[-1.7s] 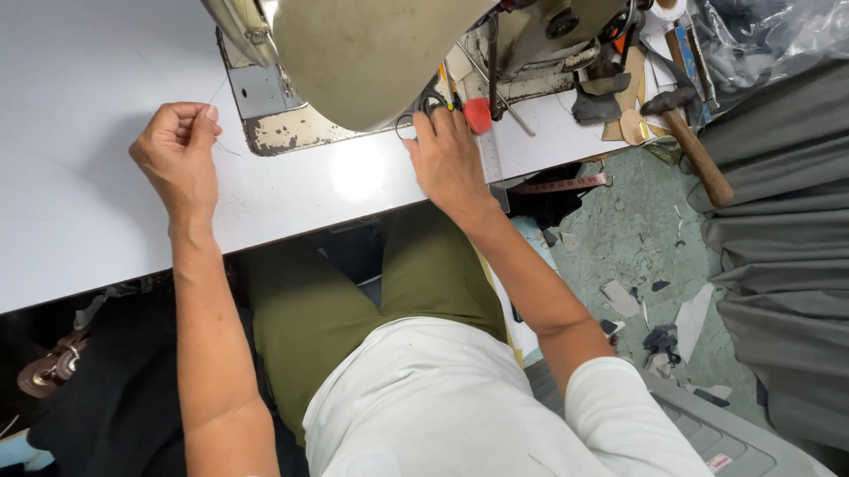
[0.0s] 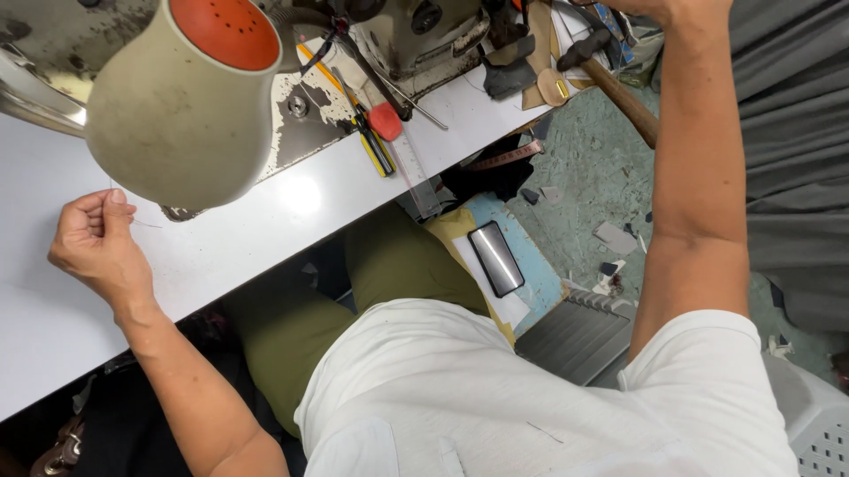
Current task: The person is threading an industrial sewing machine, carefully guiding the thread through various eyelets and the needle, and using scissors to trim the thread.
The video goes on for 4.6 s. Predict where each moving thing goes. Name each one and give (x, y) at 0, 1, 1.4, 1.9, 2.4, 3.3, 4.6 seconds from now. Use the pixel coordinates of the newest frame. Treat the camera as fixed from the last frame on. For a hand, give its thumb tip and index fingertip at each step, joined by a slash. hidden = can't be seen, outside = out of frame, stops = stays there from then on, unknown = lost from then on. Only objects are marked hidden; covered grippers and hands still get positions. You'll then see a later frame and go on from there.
thin dark sewing thread: (135, 212) (120, 191) (120, 204) (114, 186) (105, 187) hidden (101, 183)
right hand: (603, 15)/outside (348, 202)/(333, 178) (379, 143)/(380, 137) outside outside outside outside

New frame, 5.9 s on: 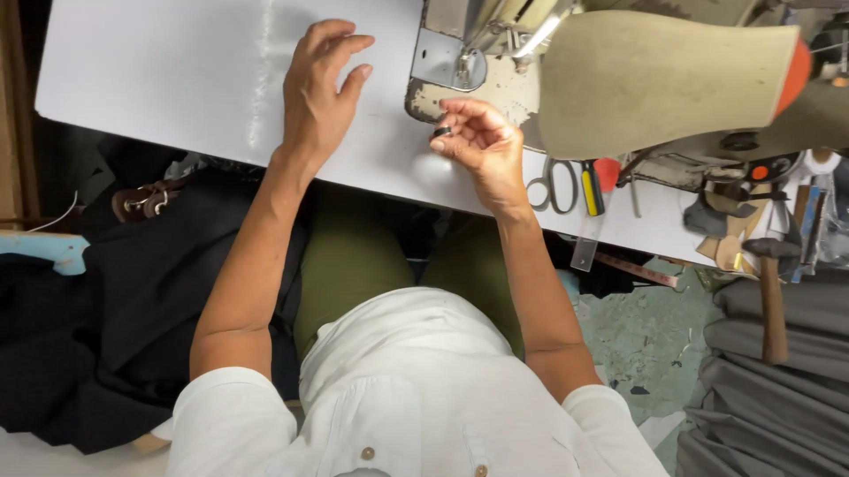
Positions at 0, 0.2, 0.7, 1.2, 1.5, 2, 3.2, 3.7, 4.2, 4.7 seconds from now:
small bobbin with dark thread: (442, 133) (433, 130) (439, 134) (462, 126) (465, 123) (465, 242) (393, 159) (430, 106) (439, 110) (441, 102)
silver bobbin case: hidden hidden hidden hidden hidden hidden (341, 96) (400, 97) (411, 96) (417, 104)
left hand: (363, 66)/(368, 43) (389, 107)/(384, 79) (415, 133)/(418, 134) (436, 147)/(435, 151) (440, 151)/(441, 152) (514, 130)/(525, 129) (352, 104)/(349, 74) (404, 105)/(406, 76) (414, 104)/(414, 76) (421, 115)/(418, 93)
right hand: (432, 147)/(446, 110) (424, 143)/(441, 104) (433, 140)/(445, 125) (461, 126)/(463, 112) (455, 126)/(460, 114) (464, 246)/(461, 232) (387, 170)/(380, 145) (437, 123)/(431, 88) (445, 114)/(446, 92) (438, 110)/(451, 102)

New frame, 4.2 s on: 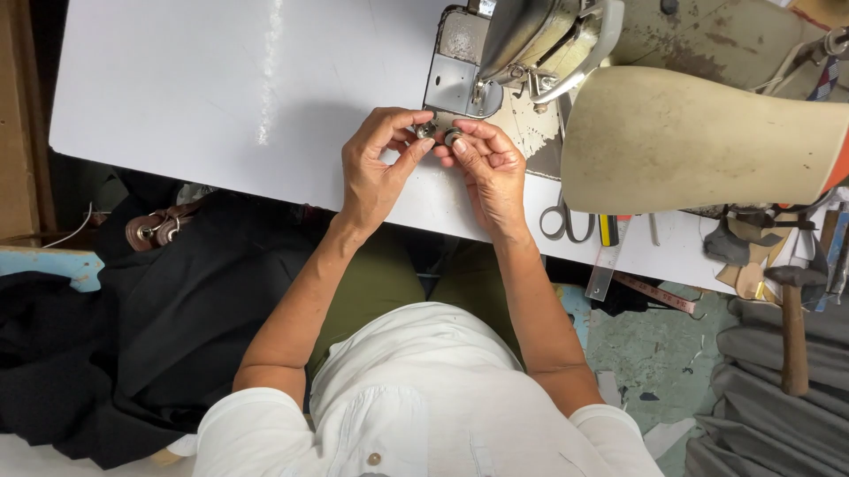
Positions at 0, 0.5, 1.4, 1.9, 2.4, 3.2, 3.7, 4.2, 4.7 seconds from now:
small bobbin with dark thread: (452, 138) (455, 133) (424, 137) hidden hidden hidden hidden hidden hidden
silver bobbin case: (424, 130) (430, 138) (422, 137) (428, 136) (412, 129) (432, 163) (428, 148) (448, 145) (447, 154)
left hand: (427, 137)/(428, 111) (434, 147)/(432, 127) (422, 141)/(423, 122) (423, 143)/(424, 126) (416, 136)/(417, 121) (445, 179)/(443, 154) (441, 155)/(434, 133) (440, 153)/(444, 138) (430, 142)/(435, 141)
right hand: (458, 143)/(460, 119) (451, 141)/(465, 134) (446, 148)/(445, 148) (420, 166)/(442, 129) (438, 148)/(440, 150) (447, 143)/(449, 150) (441, 156)/(448, 147) (444, 157)/(452, 158) (444, 162)/(454, 164)

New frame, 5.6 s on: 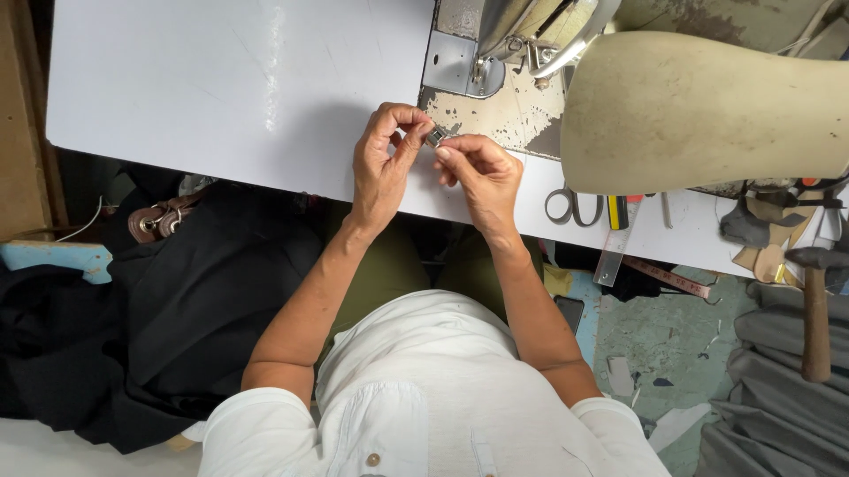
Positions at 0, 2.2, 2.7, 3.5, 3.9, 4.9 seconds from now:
left hand: (425, 123)/(428, 127) (338, 200)/(333, 199) (348, 199)/(346, 198) (345, 141)/(349, 144) (341, 148)/(347, 154) (381, 207)/(396, 217)

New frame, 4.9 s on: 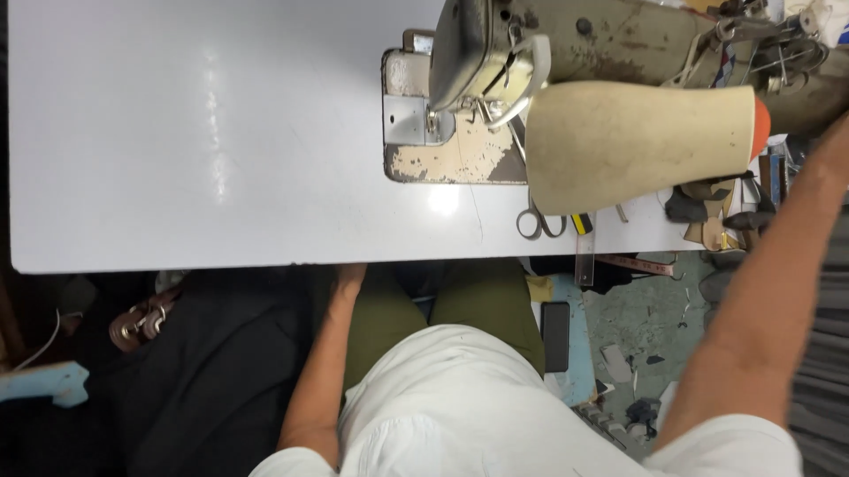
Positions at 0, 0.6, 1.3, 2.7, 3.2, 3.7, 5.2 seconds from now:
large metal scissors: (533, 209) (533, 209) (533, 209) (528, 192) (516, 223) (465, 233) (521, 171)
thin dark sewing thread: (475, 205) (456, 190) (433, 170) (413, 150) (415, 151) (417, 151) (435, 134)
left hand: (366, 262)/(383, 268) (457, 217)/(477, 205) (398, 134)/(399, 143) (389, 156)/(396, 175) (397, 159)/(399, 173) (402, 161)/(402, 171) (421, 132)/(422, 135)
right hand: outside/(832, 87) (442, 205)/(457, 198) (467, 226)/(460, 221) (537, 232)/(538, 227) (532, 276)/(530, 272) (489, 281)/(494, 285) (436, 135)/(435, 141)

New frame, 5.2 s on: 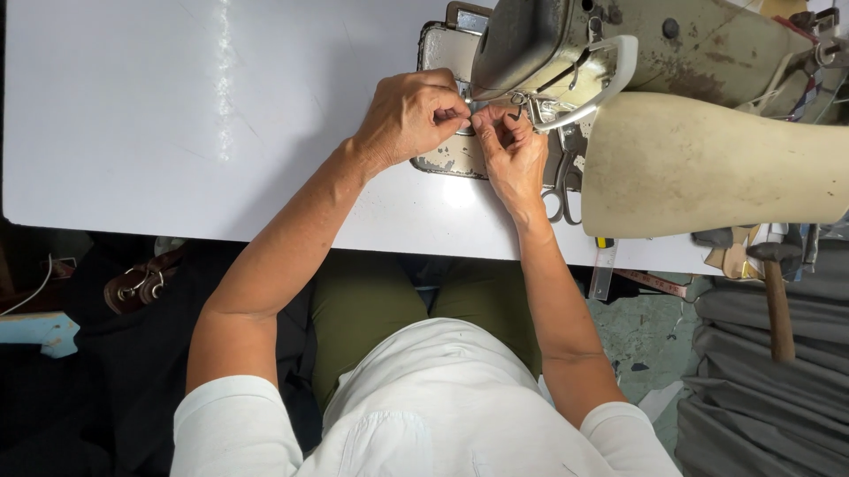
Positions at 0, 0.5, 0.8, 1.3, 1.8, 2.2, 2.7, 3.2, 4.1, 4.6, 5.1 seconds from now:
left hand: (461, 114)/(462, 118) (449, 94)/(454, 102) stops
right hand: (477, 120)/(475, 126) (479, 115)/(477, 107) (478, 115)/(476, 106) (478, 117)/(476, 111) (478, 117)/(477, 112) (478, 114)/(480, 113) (475, 111)/(504, 128) (475, 111)/(502, 132) (475, 110)/(485, 131) (476, 111)/(483, 124) (471, 114)/(493, 140)

